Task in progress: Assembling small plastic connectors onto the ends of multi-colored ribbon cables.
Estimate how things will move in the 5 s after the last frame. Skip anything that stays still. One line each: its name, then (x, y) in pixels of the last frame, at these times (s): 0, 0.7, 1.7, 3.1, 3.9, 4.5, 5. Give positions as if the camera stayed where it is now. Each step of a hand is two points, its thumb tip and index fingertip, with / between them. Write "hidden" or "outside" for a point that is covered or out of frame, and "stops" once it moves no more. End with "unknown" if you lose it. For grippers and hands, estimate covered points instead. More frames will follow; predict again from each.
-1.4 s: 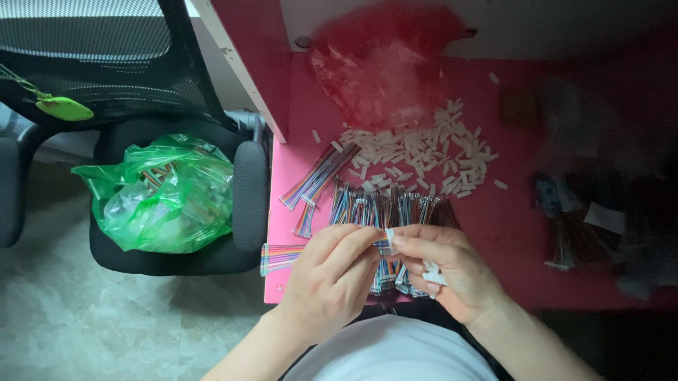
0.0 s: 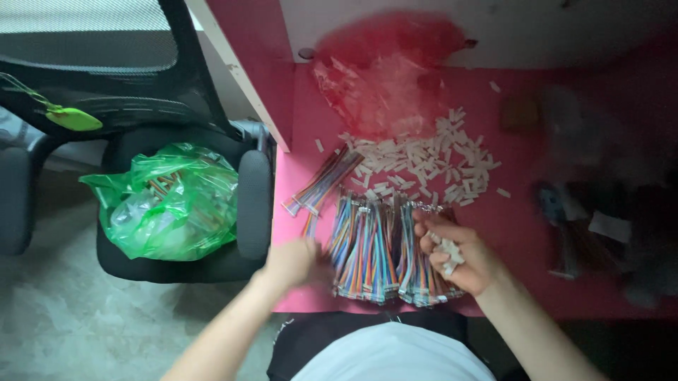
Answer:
multi-colored ribbon cable: hidden (362, 214) (368, 282) (348, 285) (352, 293) (336, 301) (330, 297)
handful of white plastic connectors: (448, 254) (422, 290) (444, 267) (423, 260) (419, 281) (434, 283) (436, 284)
left hand: (329, 269)/(314, 262) (376, 260)/(391, 258) (395, 253)/(401, 257) (376, 250)/(388, 255) (384, 267)/(394, 271) (381, 275)/(389, 282) (377, 275)/(381, 283)
right hand: (434, 223)/(418, 217) (388, 271)/(393, 290) (413, 220)/(387, 238) (412, 220)/(399, 237) (395, 241)/(379, 258) (406, 260)/(388, 258) (409, 265)/(392, 260)

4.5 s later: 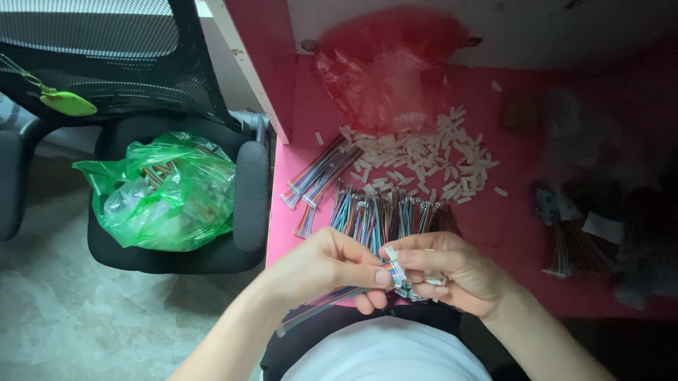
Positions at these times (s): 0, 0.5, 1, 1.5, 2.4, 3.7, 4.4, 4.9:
multi-colored ribbon cable: (337, 297) (331, 293) (331, 294) (327, 304) (375, 249) (310, 253) (341, 152) (324, 174)
handful of white plastic connectors: (434, 279) (437, 280) (442, 267) (432, 254) (428, 255) (436, 272) (406, 276) (425, 258)
left hand: (382, 272)/(390, 279) (378, 271)/(382, 279) (380, 273)/(379, 284) (384, 274)/(377, 287) (382, 256)/(373, 274) (378, 271)/(390, 250) (333, 187)/(340, 164) (395, 277)/(375, 264)
right hand: (407, 256)/(388, 254) (409, 261)/(392, 256) (406, 262)/(390, 257) (396, 260)/(388, 255) (396, 249)/(388, 249) (409, 244)/(399, 244) (395, 272)/(399, 252) (407, 256)/(407, 258)

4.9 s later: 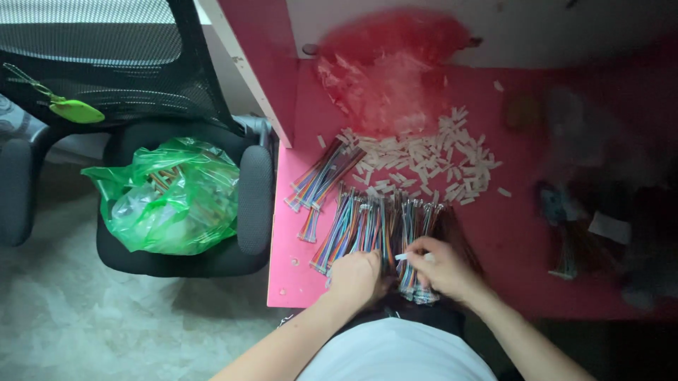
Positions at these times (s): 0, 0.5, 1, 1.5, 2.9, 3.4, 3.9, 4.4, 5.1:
multi-colored ribbon cable: hidden (393, 238) (387, 209) (382, 201) (355, 282) (351, 294) (353, 298) (338, 304) (336, 299)
handful of white plastic connectors: (426, 260) (443, 279) (438, 292) (434, 276) (436, 259) (432, 270) (436, 268) (446, 271) (445, 258)
left hand: (396, 279)/(376, 266) (395, 259)/(385, 264) (403, 247)/(405, 248) (384, 222)/(396, 224) (385, 239)/(396, 245) (386, 261)/(397, 268) (387, 268)/(398, 274) (385, 278)/(390, 290) (385, 275)/(386, 288)
right hand: (408, 258)/(407, 260) (421, 248)/(417, 262) (413, 256)/(413, 277) (398, 271)/(415, 301) (429, 210)/(391, 220) (413, 243)/(397, 238) (406, 265)/(397, 278) (416, 264)/(399, 261) (413, 266)/(398, 260)

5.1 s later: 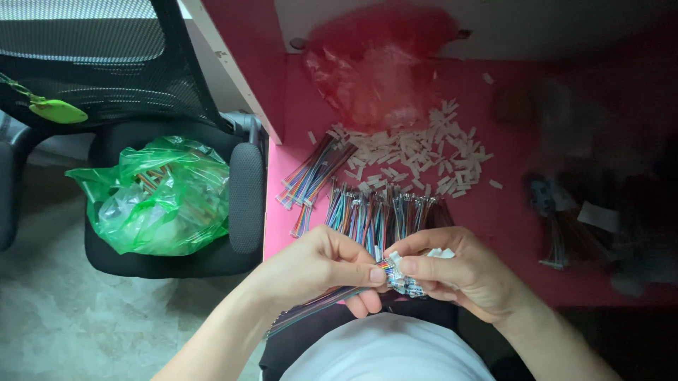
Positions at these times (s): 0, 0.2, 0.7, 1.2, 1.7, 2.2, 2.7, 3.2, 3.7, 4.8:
multi-colored ribbon cable: (331, 300) (331, 301) (330, 300) (324, 306) (327, 306) (357, 262) (375, 253) (360, 255) (353, 254) (346, 265)
handful of white plastic connectors: (440, 255) (442, 257) (444, 258) (427, 262) (431, 256) (432, 256) (434, 249) (431, 255) (422, 256) (419, 260)
left hand: (379, 274)/(381, 287) (379, 279)/(380, 294) (384, 276)/(380, 292) (379, 274)/(375, 290) (376, 271)/(375, 290) (379, 265)/(379, 275) (376, 252)/(375, 266) (368, 257)/(368, 250) (367, 264)/(361, 254) (360, 267)/(350, 264)
right hand: (408, 264)/(393, 258) (411, 270)/(395, 265) (412, 266)/(398, 260) (389, 268)/(383, 266) (399, 265)/(388, 261) (395, 261)/(388, 258) (399, 249)/(389, 247) (400, 241)/(391, 245) (395, 243)/(386, 241) (391, 247)/(386, 250)

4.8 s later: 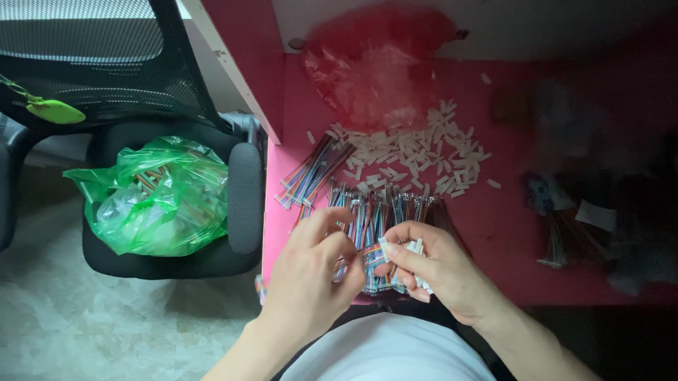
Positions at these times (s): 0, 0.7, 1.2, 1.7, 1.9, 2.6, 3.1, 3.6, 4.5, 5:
multi-colored ribbon cable: (344, 262) (339, 265) (348, 260) (338, 262) (344, 261) (309, 194) (283, 145) stops
multi-colored ribbon cable: hidden hidden hidden hidden hidden hidden hidden (392, 238) (367, 199) (365, 269)
handful of white plastic connectors: (416, 258) (417, 257) (419, 258) (414, 252) (417, 250) (438, 248) (433, 266) (429, 284) (416, 262) (444, 249)
left hand: (358, 265)/(348, 262) (361, 266)/(350, 262) (364, 263)/(358, 257) (367, 260)/(358, 263) (372, 257)/(363, 260) (327, 222)/(324, 218) (383, 279)/(361, 276) (387, 269)/(375, 275) (382, 236)/(392, 236) (390, 231)/(401, 232)
right hand: (389, 245)/(384, 248) (394, 241)/(392, 254) (395, 242)/(389, 252) (386, 259)/(382, 257) (390, 253)/(387, 254) (410, 222)/(407, 223) (380, 265)/(384, 249) (406, 258)/(405, 279) (384, 269)/(393, 280) (419, 207)/(394, 225)

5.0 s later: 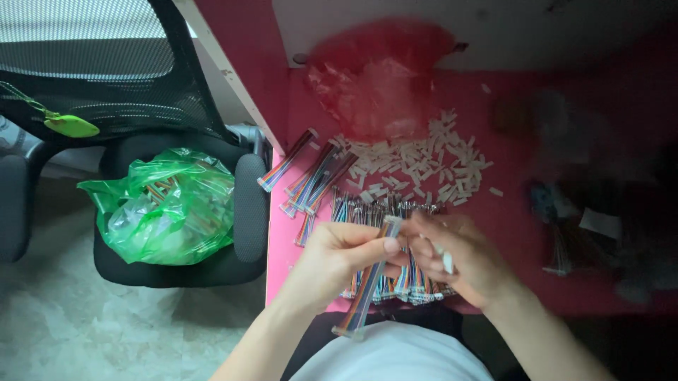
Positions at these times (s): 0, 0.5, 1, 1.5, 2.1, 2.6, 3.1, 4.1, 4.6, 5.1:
multi-colored ribbon cable: (368, 279) (368, 284) (362, 293) (361, 288) (343, 291) (345, 306) (341, 308) (334, 311) stops
handful of white plastic connectors: (446, 259) (439, 261) (436, 266) (432, 268) (418, 261) (424, 263) (423, 260) (432, 266) (438, 263) (431, 262)
left hand: (392, 242)/(403, 242) (395, 252)/(403, 257) (392, 253)/(400, 265) (389, 245)/(404, 247) (379, 245)/(395, 252) (387, 276)/(395, 284) (384, 278)/(392, 285) (384, 287)/(387, 298) (384, 293)/(381, 303) (390, 283)/(388, 294)
right hand: (421, 217)/(397, 235) (406, 219)/(391, 234) (410, 220)/(403, 252) (412, 218)/(387, 231) (426, 224)/(376, 224) (401, 261)/(385, 261) (404, 266)/(393, 259) (413, 273)/(401, 273) (405, 274)/(397, 276) (398, 273)/(392, 272)

